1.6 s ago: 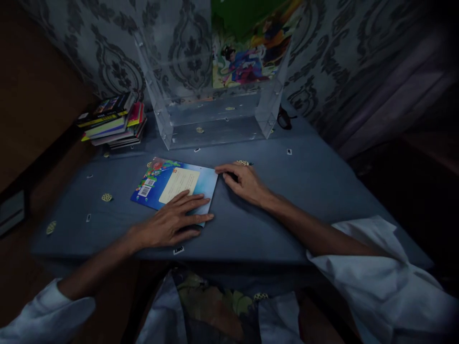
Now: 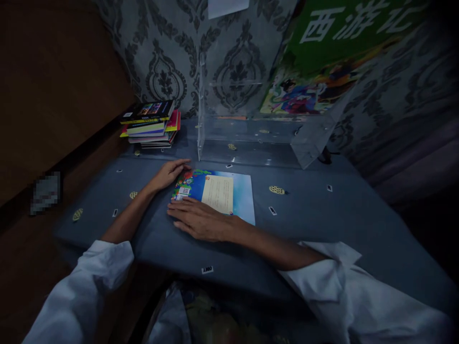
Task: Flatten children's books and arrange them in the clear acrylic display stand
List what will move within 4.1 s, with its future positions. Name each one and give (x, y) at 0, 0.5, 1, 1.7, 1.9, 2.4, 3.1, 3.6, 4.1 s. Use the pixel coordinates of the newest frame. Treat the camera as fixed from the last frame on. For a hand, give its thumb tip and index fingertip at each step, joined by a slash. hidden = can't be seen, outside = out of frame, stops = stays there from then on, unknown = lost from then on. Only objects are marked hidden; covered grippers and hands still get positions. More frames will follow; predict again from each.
blue children's book with carp cover: (213, 195) (212, 195) (212, 196) (213, 195) (215, 194) (216, 192) (221, 193) (215, 199) (210, 213)
left hand: (186, 166)/(192, 161) (185, 161)/(191, 160) (186, 164)/(191, 162) (197, 179)/(197, 174) (207, 184)/(206, 174) (243, 190)/(248, 179) (251, 228)/(267, 218) (248, 244)/(261, 235) (208, 234)/(211, 226)
right hand: (174, 223)/(164, 215) (180, 191)/(173, 186) (209, 188)/(202, 176) (254, 188)/(244, 176) (256, 185)/(245, 173) (260, 182)/(250, 168) (258, 186)/(246, 174) (252, 197)/(243, 186) (256, 254)/(237, 246)

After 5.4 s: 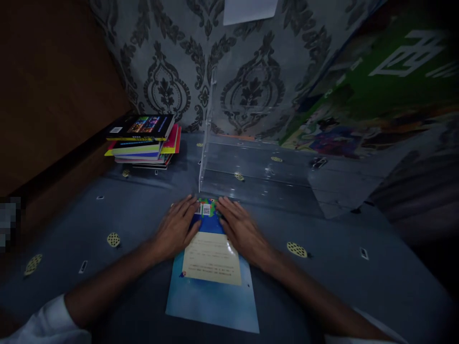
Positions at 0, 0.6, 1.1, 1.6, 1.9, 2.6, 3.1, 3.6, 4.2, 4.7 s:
blue children's book with carp cover: (211, 252) (209, 251) (206, 247) (206, 246) (205, 247) (211, 253) (210, 255) (207, 246) (229, 252) (229, 250)
left hand: (199, 220)/(202, 204) (197, 219)/(199, 204) (199, 216)/(204, 205) (229, 220)/(239, 209) (230, 220)/(242, 211) (232, 310)/(263, 307) outside/(255, 331) (195, 239)/(196, 219) (215, 239)/(218, 222) (202, 205)/(214, 199)
right hand: (220, 220)/(210, 204) (231, 220)/(225, 203) (236, 223)/(231, 206) (246, 216)/(235, 199) (246, 215)/(234, 199) (239, 221)/(233, 205) (236, 224)/(232, 206) (238, 226)/(230, 209) (258, 224)/(247, 210) (213, 237)/(205, 223)

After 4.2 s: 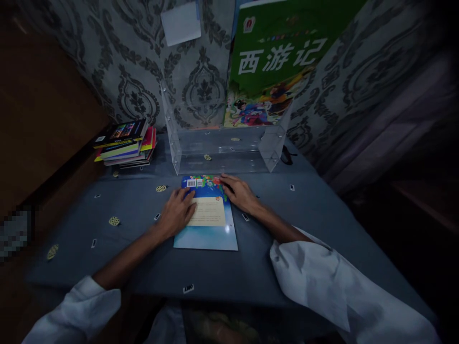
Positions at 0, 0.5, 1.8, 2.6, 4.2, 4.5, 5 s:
left hand: (192, 201)/(194, 191) (182, 183)/(191, 177) (183, 184)/(192, 178) (186, 185)/(190, 183) (222, 202)/(233, 202) (224, 236)/(242, 238) (223, 251)/(243, 254)
right hand: (223, 186)/(216, 179) (191, 201)/(185, 194) (217, 188)/(215, 177) (219, 188)/(217, 179) (223, 181)/(220, 173) (221, 182)/(221, 173) (223, 188)/(218, 180)

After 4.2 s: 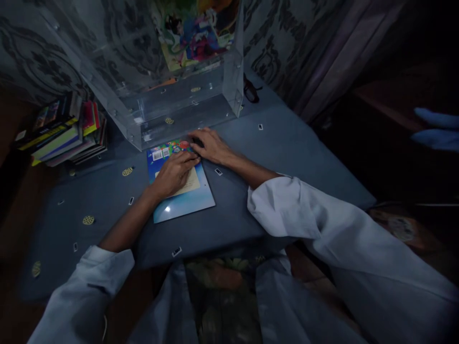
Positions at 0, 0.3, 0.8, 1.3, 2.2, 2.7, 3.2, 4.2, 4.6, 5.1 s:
left hand: (192, 166)/(204, 162) (198, 198)/(216, 193) (199, 211)/(218, 208) (200, 212)/(214, 211) (158, 199)/(166, 187) (158, 166)/(158, 155) stops
right hand: (191, 144)/(186, 136) (189, 146)/(186, 136) (191, 151)/(185, 144) (204, 188)/(195, 172) (209, 201)/(196, 178) (177, 182)/(171, 167) (182, 154)/(180, 143) stops

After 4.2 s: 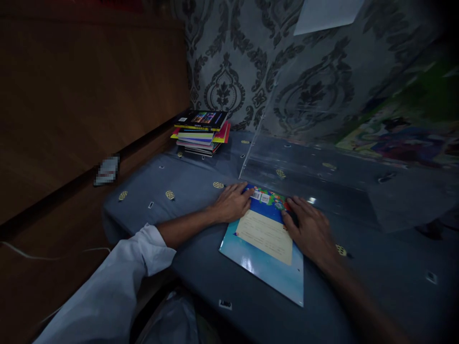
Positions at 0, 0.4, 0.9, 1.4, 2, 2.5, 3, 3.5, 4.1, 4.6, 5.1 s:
blue children's book with carp cover: (265, 236) (265, 236) (264, 235) (264, 233) (263, 233) (277, 235) (287, 237) (366, 206) (291, 250) (281, 246) (282, 246)
left hand: (250, 201)/(254, 190) (249, 201)/(254, 188) (249, 200)/(255, 189) (258, 200)/(256, 186) (263, 201)/(255, 185) (290, 197)/(271, 174) (295, 201)/(283, 176) (321, 199)/(325, 182) (245, 251)/(283, 264) (262, 213)/(270, 204) (263, 206)/(269, 197)
right hand: (284, 211)/(284, 200) (284, 211)/(285, 200) (285, 212)/(283, 201) (287, 212)/(286, 201) (289, 214)/(288, 200) (324, 212)/(312, 204) (340, 223)/(325, 216) (406, 247)/(376, 218) (330, 283)/(303, 260) (310, 244)/(300, 226) (317, 230)/(308, 213)

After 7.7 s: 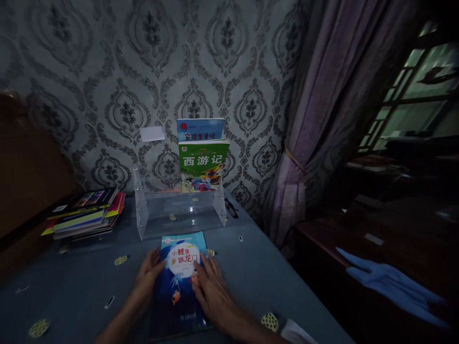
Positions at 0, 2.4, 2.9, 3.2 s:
blue children's book with carp cover: (182, 281) (201, 183) (203, 152) (201, 155)
left hand: (166, 260)/(162, 249) (187, 191)/(180, 177) unknown
right hand: (194, 283)/(192, 262) (214, 194)/(218, 180) (213, 160)/(218, 144) unknown

